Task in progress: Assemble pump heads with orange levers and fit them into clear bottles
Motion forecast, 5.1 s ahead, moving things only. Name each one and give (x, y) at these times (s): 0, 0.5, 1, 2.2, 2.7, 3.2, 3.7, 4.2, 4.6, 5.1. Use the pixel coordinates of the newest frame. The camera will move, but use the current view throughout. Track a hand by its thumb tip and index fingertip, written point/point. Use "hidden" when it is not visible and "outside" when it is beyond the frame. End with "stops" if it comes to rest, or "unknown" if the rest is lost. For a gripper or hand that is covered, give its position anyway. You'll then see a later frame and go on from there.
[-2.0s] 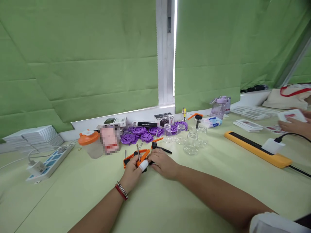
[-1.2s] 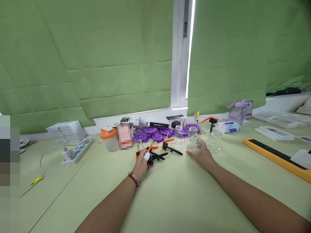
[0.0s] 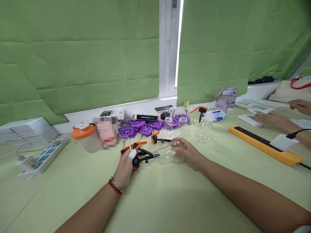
black pump head with orange lever: (138, 161) (146, 168) (146, 168) (142, 165) stops
clear bottle: (170, 153) (164, 160) (163, 163) (160, 162) stops
left hand: (136, 149)/(138, 153) (146, 153)/(146, 162) (146, 154)/(145, 162) (141, 154)/(142, 158) (141, 155)/(142, 157) (141, 153)/(142, 158) stops
right hand: (175, 148)/(173, 141) (170, 160)/(168, 147) (168, 162)/(167, 150) (171, 167)/(164, 144) (172, 161)/(164, 147) (171, 160)/(163, 150) (171, 161)/(164, 148) (171, 161)/(163, 149) (170, 156)/(163, 150) (169, 158)/(163, 150)

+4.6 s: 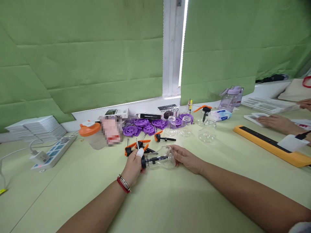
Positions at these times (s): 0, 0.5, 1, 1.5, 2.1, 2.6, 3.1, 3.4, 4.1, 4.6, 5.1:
right hand: (173, 154)/(166, 148) (173, 155)/(166, 148) (173, 157)/(165, 148) (173, 157)/(166, 149) (173, 157)/(165, 149) (173, 157)/(165, 149) (173, 158)/(166, 147) (172, 161)/(166, 146) stops

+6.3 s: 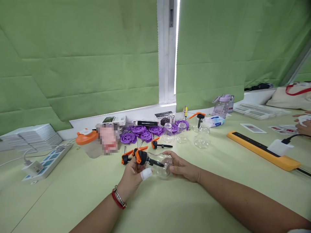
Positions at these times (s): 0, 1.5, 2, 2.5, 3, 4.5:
black pump head with orange lever: (143, 158) (65, 166) stops
clear bottle: (159, 165) (76, 176) stops
black pump head with orange lever: (155, 144) (155, 144) (159, 149) (145, 175) (132, 169) (143, 172)
clear bottle: (203, 138) (203, 138) (203, 138) (203, 138) (199, 136) (162, 170)
left hand: (153, 172)/(147, 158) (84, 168)/(58, 176) (145, 168)/(140, 161) (146, 163)/(148, 165) (132, 157)/(134, 160) (141, 159)/(144, 170)
right hand: (171, 168)/(163, 154) (171, 156)/(165, 147) (173, 156)/(171, 156) (165, 172)/(162, 171) (193, 140)/(206, 134) (166, 183)/(160, 160)

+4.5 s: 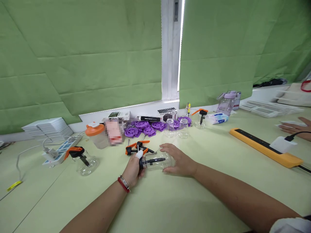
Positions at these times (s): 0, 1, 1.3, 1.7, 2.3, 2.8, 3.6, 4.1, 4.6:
right hand: (165, 172)/(160, 151) (168, 166)/(164, 149) (170, 149)/(162, 152) (168, 162)/(162, 144) (168, 156)/(163, 144) (169, 150)/(165, 159) (170, 162)/(164, 147) (169, 160)/(164, 145) (168, 154)/(164, 152)

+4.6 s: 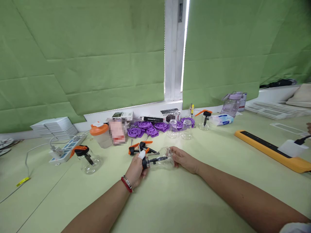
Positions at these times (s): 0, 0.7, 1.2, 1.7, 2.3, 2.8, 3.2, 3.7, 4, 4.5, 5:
right hand: (171, 155)/(167, 152) (172, 161)/(166, 146) (172, 161)/(166, 147) (172, 162)/(167, 146) (172, 164)/(166, 146) (172, 158)/(165, 146) (170, 156)/(164, 153) (170, 155)/(164, 152) (171, 164)/(166, 144) (172, 151)/(164, 153) (171, 162)/(165, 147)

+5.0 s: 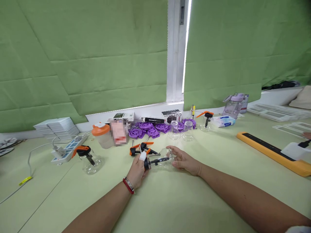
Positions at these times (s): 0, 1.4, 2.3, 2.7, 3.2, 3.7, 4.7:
black pump head with orange lever: (147, 163) (118, 143) (103, 143) (98, 143) stops
clear bottle: (164, 159) (126, 154) (110, 154) (104, 154) stops
black pump head with orange lever: (144, 147) (144, 147) (144, 147) (144, 147) (144, 150) (147, 150) (143, 159)
left hand: (146, 151)/(148, 159) (127, 146)/(118, 140) unknown
right hand: (172, 163)/(167, 148) (170, 173)/(163, 156) (169, 171)/(163, 157) (159, 158)/(158, 153) (158, 151)/(158, 154) (162, 145)/(164, 150) (181, 135)/(193, 126)

